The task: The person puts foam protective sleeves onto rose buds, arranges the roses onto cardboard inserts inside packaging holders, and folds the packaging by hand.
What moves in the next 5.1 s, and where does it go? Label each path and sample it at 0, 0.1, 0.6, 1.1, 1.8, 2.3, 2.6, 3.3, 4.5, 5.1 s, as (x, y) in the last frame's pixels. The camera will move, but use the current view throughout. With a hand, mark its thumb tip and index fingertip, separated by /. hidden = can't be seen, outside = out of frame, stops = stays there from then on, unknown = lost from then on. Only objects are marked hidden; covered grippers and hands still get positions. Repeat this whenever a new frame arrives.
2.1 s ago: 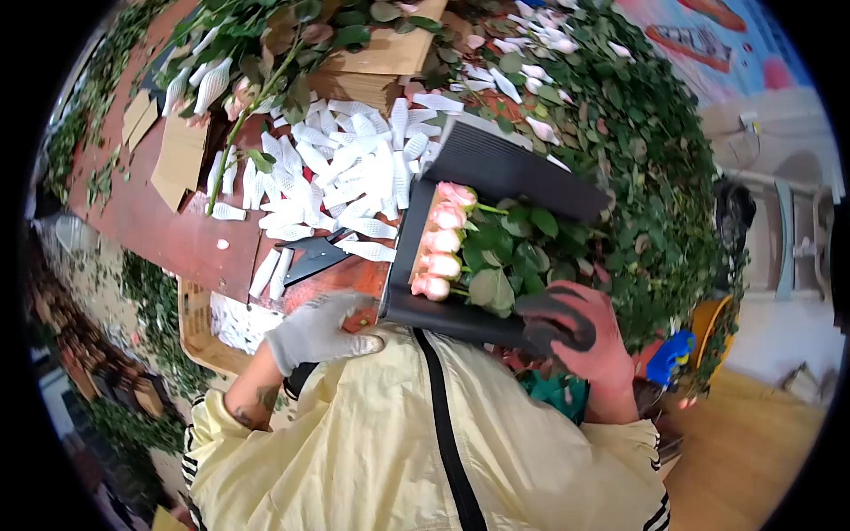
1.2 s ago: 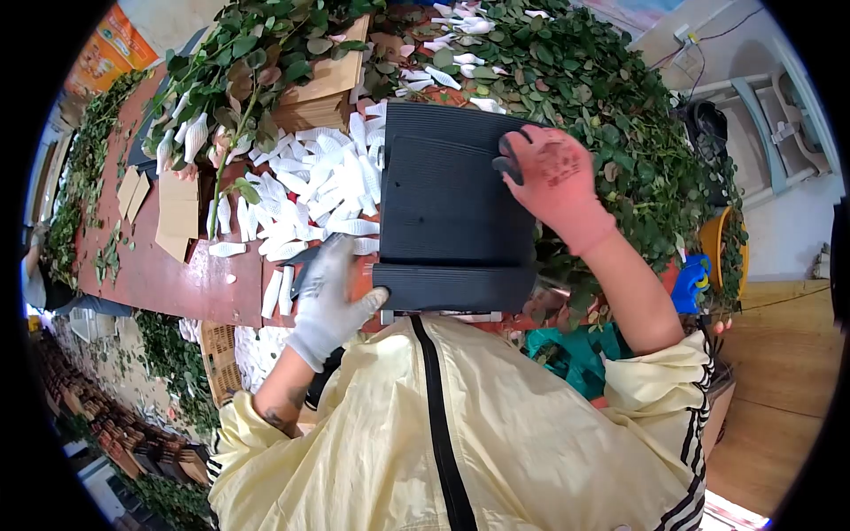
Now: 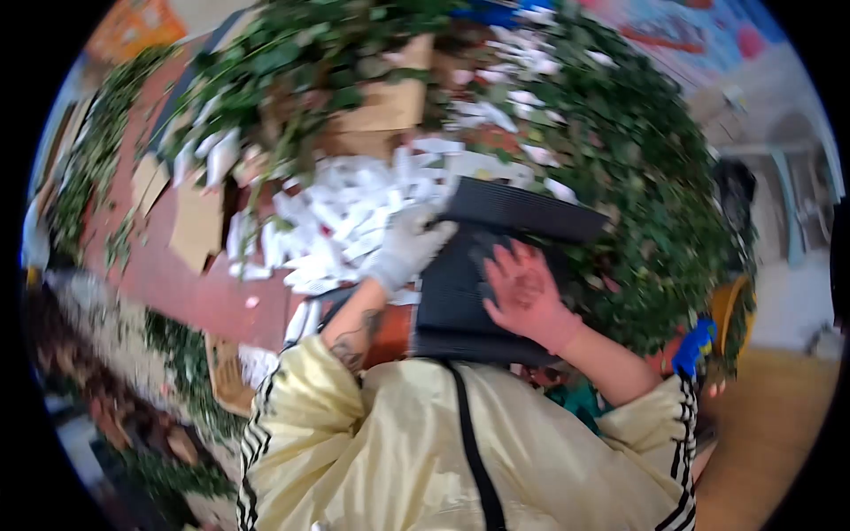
black plier stapler: (335, 299) (335, 299) (358, 299) (369, 292) (365, 210) (395, 187) (394, 193) (349, 285) (340, 284) (340, 284)
brown cardboard insert: (197, 223) (197, 223) (197, 223) (197, 223) (197, 223) (197, 223) (197, 223) (197, 223) (147, 272) (344, 393)
left hand: (452, 227)/(448, 218) (452, 226)/(444, 216) (354, 319)/(343, 279) (375, 333)/(392, 327) (361, 227)/(337, 178) (396, 199)/(371, 156) (393, 177)/(387, 159) (324, 291)/(329, 267) (152, 304)/(149, 300) (352, 499)/(262, 334)
right hand: (485, 305)/(491, 264) (484, 301)/(493, 258) (479, 300)/(487, 254) (471, 299)/(484, 255) (474, 304)/(484, 259) (473, 303)/(480, 256) (473, 304)/(481, 259) (481, 301)/(489, 253) (479, 298)/(487, 250) (398, 420)/(369, 347)

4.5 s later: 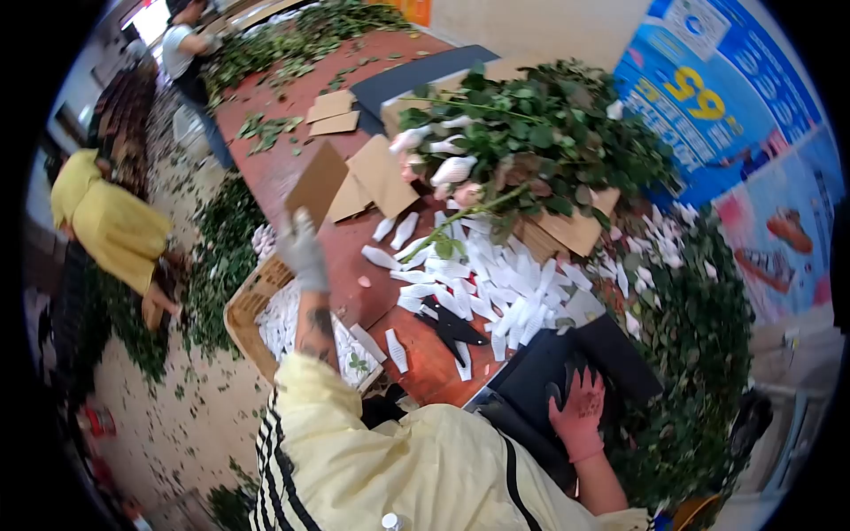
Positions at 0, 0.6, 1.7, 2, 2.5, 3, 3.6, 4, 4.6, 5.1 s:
brown cardboard insert: (316, 183) (489, 397) (564, 392) (559, 388) stops
bunch of roses with foam sleeves: hidden hidden hidden hidden hidden hidden (691, 287) (684, 289) (771, 257) (673, 307)
left hand: (303, 210)/(298, 203) (455, 479)/(492, 327) (514, 429)/(546, 404) (516, 425)/(546, 411) (523, 427)/(551, 406) (526, 428)/(558, 404) (526, 422)/(549, 405) (518, 421)/(547, 402) (510, 428)/(538, 404) (524, 427)/(548, 405)
right hand: (549, 399)/(576, 369) (489, 443)/(519, 381) (589, 394)/(585, 399) (580, 392)/(574, 396) (579, 394)/(579, 399) (573, 400)/(580, 402) (690, 275)/(698, 264) (684, 279)/(687, 274) (754, 261)/(761, 259) (665, 305)/(670, 290)

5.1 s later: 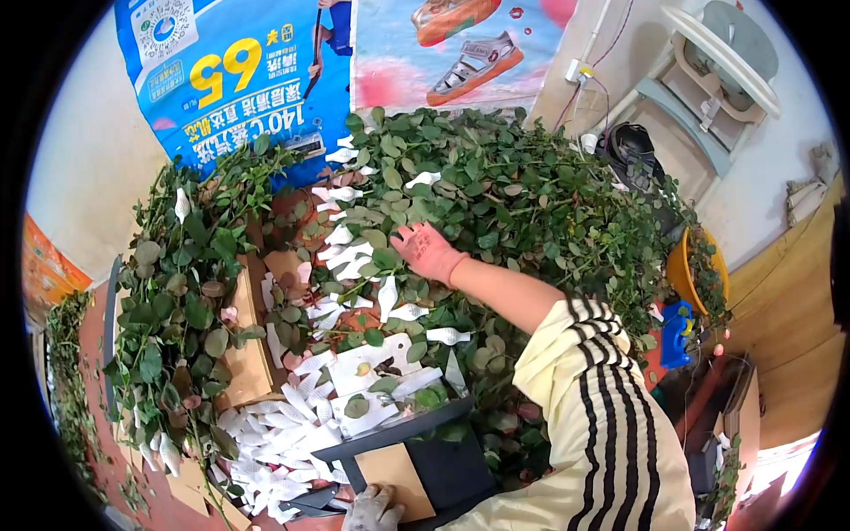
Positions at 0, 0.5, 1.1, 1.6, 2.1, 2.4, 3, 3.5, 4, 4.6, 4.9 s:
bunch of roses with foam sleeves: (418, 246) (423, 178) (431, 242) (461, 166) (660, 80) (622, 131) (681, 82) (713, 68) (695, 33) (705, 141) (736, 176)
left hand: outside/(401, 509) outside/(401, 512) outside/(399, 509) outside/(399, 510) outside/(406, 515) outside/(406, 515) outside/(403, 511) outside/(403, 514) outside/(404, 513) outside/(435, 523) (607, 357)/(628, 341)
right hand: (408, 258)/(397, 240) (423, 197)/(421, 171) (423, 253)/(410, 229) (460, 181)/(453, 157) (676, 64)/(674, 60) (627, 129)/(621, 106) (659, 80)/(653, 49) (718, 26)/(720, 7) unknown

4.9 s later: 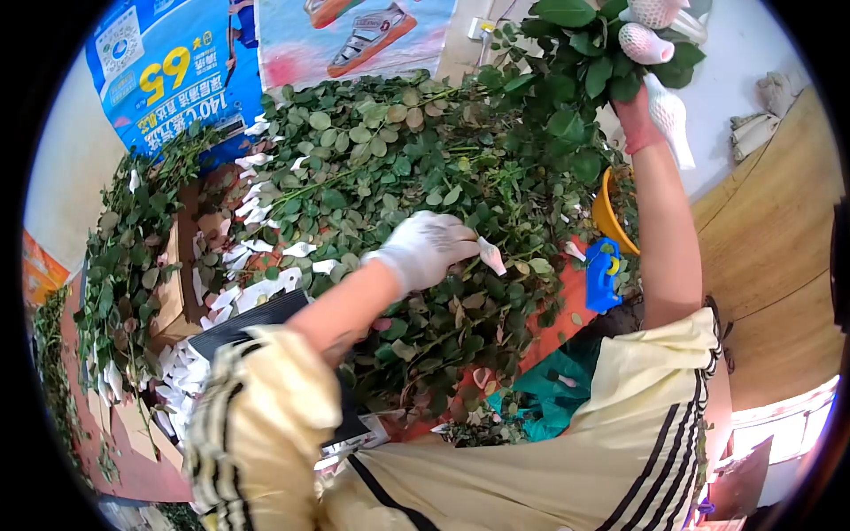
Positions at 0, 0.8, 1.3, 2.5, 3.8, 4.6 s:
bunch of roses with foam sleeves: (598, 69) (616, 53) outside (715, 24) (805, 125) (755, 114)
single rose with foam sleeve: (490, 255) (196, 110) hidden hidden hidden hidden
leafy rose stem: hidden (434, 53) (373, 48) (441, 104) (419, 154) (187, 106)
left hand: (446, 262)/(471, 246) (233, 122)/(221, 108) (251, 190)/(237, 164) (285, 209)/(260, 160) (355, 176)/(367, 147) (173, 100)/(171, 93)
right hand: (600, 81)/(614, 69) (627, 53)/(635, 37) outside unknown

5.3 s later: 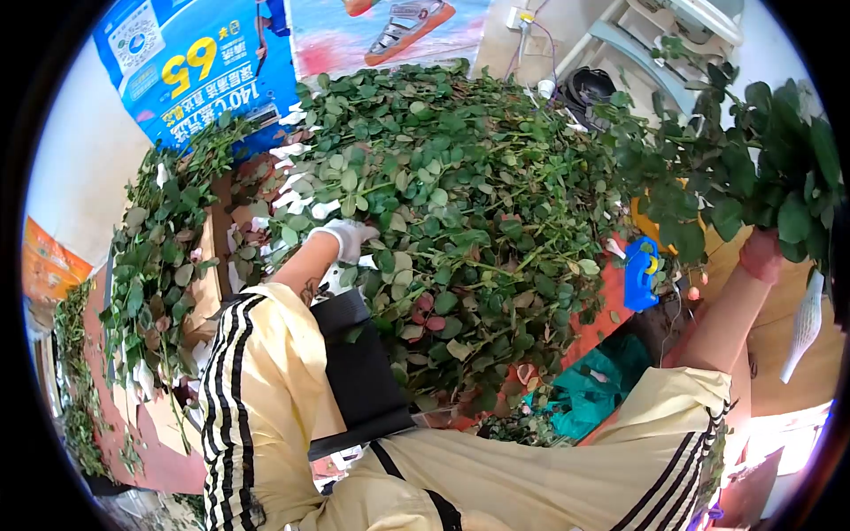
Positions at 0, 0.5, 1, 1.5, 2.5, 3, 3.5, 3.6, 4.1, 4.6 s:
bunch of roses with foam sleeves: (757, 166) (748, 137) (507, 129) (292, 394) (232, 396) (203, 383) (251, 369) (238, 370) (210, 392) (207, 397)
left hand: (352, 256)/(378, 233) (371, 143)/(352, 87) (272, 454)/(69, 266) (313, 492)/(225, 437) (251, 467)/(176, 440) (203, 504)/(141, 430) (285, 495)/(179, 478) (312, 530)/(186, 519) (277, 504)/(247, 511) (299, 526)/(225, 524)
right hand: (826, 207)/(823, 167) (794, 160)/(797, 135) (528, 263)/(457, 137) (311, 377)/(246, 323) (250, 422)/(184, 373) (231, 373)/(184, 356) (257, 430)/(198, 358) (241, 423)/(189, 349) (235, 385)/(188, 347) (238, 390)/(193, 353)

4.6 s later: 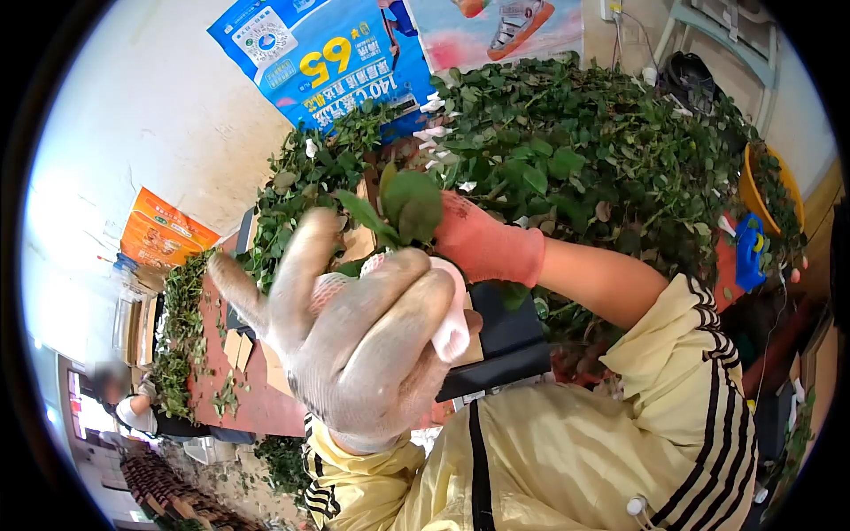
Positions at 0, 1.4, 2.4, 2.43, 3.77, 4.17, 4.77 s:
brown cardboard insert: (467, 340) (467, 340) (467, 340) (467, 340) (467, 340) (467, 340) (443, 334)
bunch of roses with foam sleeves: (409, 226) outside (482, 298) (485, 298) (500, 279) (493, 300) (494, 300)
left hand: (475, 319)/(416, 279) (446, 378)/(435, 316) (450, 404)/(444, 369) (443, 411)/(439, 376) (433, 321)/(427, 290) (418, 318)/(413, 295) (431, 349)/(423, 343)
right hand: (412, 266)/(381, 225) outside (489, 297)/(467, 264) (491, 300)/(472, 266) (534, 234)/(515, 214) (512, 276)/(502, 273) (508, 274)/(488, 262)

